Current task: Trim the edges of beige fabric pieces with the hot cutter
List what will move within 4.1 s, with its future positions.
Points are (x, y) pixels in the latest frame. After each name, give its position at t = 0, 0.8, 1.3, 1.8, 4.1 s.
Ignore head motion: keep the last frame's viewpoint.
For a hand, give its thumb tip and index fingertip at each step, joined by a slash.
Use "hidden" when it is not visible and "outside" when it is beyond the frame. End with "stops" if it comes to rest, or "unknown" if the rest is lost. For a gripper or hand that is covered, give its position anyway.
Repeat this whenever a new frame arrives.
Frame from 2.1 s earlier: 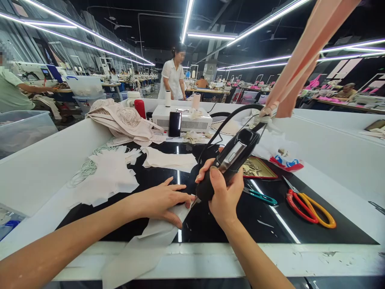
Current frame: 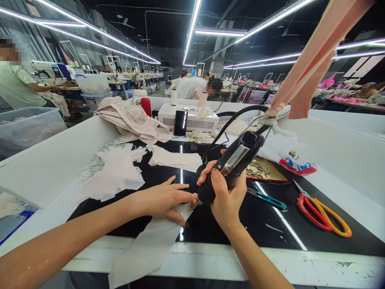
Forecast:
black handheld hot cutter: (232, 165) (230, 172) (229, 173) (231, 174) (241, 195)
beige seamed fabric piece: (156, 239) (155, 242) (154, 242) (154, 242) (164, 227)
left hand: (188, 226)/(194, 212) (185, 231)/(197, 209) (183, 231)/(197, 209) (182, 222)/(189, 204) (177, 201)/(176, 207)
right hand: (210, 168)/(220, 163) (210, 176)/(218, 165) (208, 176)/(216, 169) (209, 179)/(217, 171) (235, 200)/(236, 185)

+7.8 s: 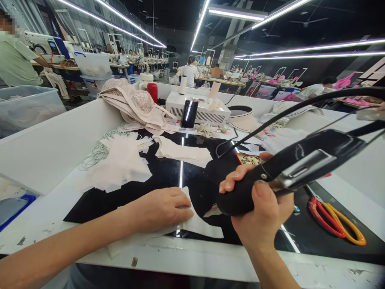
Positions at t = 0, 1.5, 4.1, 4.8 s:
black handheld hot cutter: (286, 173) (296, 185) (365, 161) (365, 161)
beige seamed fabric piece: (174, 221) (169, 211) (179, 228) (178, 154)
left hand: (187, 214)/(190, 218) (190, 224)/(198, 227) unknown
right hand: (249, 175)/(260, 157) (248, 186)/(259, 168) (170, 195)/(170, 203) (200, 156)/(193, 152)

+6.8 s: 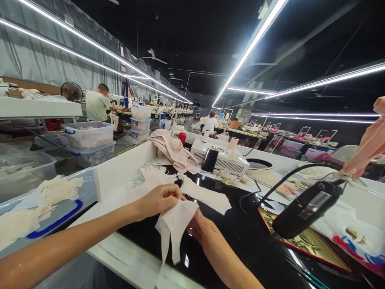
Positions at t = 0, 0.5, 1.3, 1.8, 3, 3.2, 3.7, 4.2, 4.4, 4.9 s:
black handheld hot cutter: (308, 209) (308, 209) (308, 209) (308, 209) (308, 209) (308, 209) (309, 209) (298, 208) (298, 216) (276, 220)
beige seamed fabric piece: (174, 223) (187, 241) (187, 245) (208, 242) (200, 239) (190, 231) (188, 231) stops
left hand: (179, 202)/(175, 203) (199, 216)/(186, 222) (198, 219)/(187, 226) (202, 267)/(204, 254) (175, 232)/(176, 243) (201, 260)/(199, 271) unknown
right hand: (194, 208)/(181, 215) (192, 228)/(183, 232) (179, 261)/(186, 274) (224, 227)/(210, 216) (240, 251)/(221, 234) (279, 254)/(291, 245) (295, 210)/(302, 199) (279, 208)/(279, 200) (274, 217)/(278, 204) (272, 235)/(273, 219)

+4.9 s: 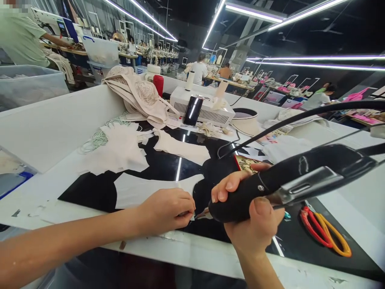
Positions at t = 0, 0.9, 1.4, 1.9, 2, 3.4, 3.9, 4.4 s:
black handheld hot cutter: (283, 184) (285, 192) (285, 191) (286, 192) (286, 193) (260, 179) (268, 184) (267, 180)
beige seamed fabric piece: (153, 189) (153, 189) (153, 188) (152, 187) (153, 187) hidden hidden (154, 181)
right hand: (254, 193)/(255, 169) (243, 193)/(249, 174) (242, 192)/(250, 173) (242, 192)/(250, 176) (244, 194)/(250, 177) (232, 169)/(242, 176) (246, 184)/(242, 177) (246, 183)/(244, 175)

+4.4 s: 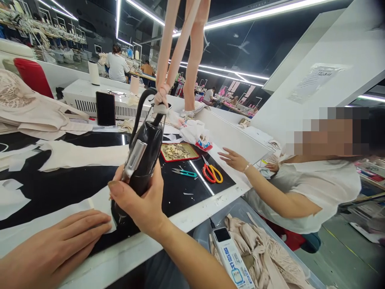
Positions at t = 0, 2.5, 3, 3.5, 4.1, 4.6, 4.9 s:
black handheld hot cutter: (138, 167) (176, 139) (176, 139) (176, 139) (167, 142) (144, 173) (138, 176)
beige seamed fabric piece: (60, 217) (100, 191) (100, 191) (35, 230) (71, 228) stops
right hand: (96, 182)/(129, 168) (220, 173)/(222, 170) (221, 174)/(224, 170) (218, 184)/(218, 173) (147, 150)/(159, 129) (117, 176)/(134, 147) (110, 184)/(125, 156)

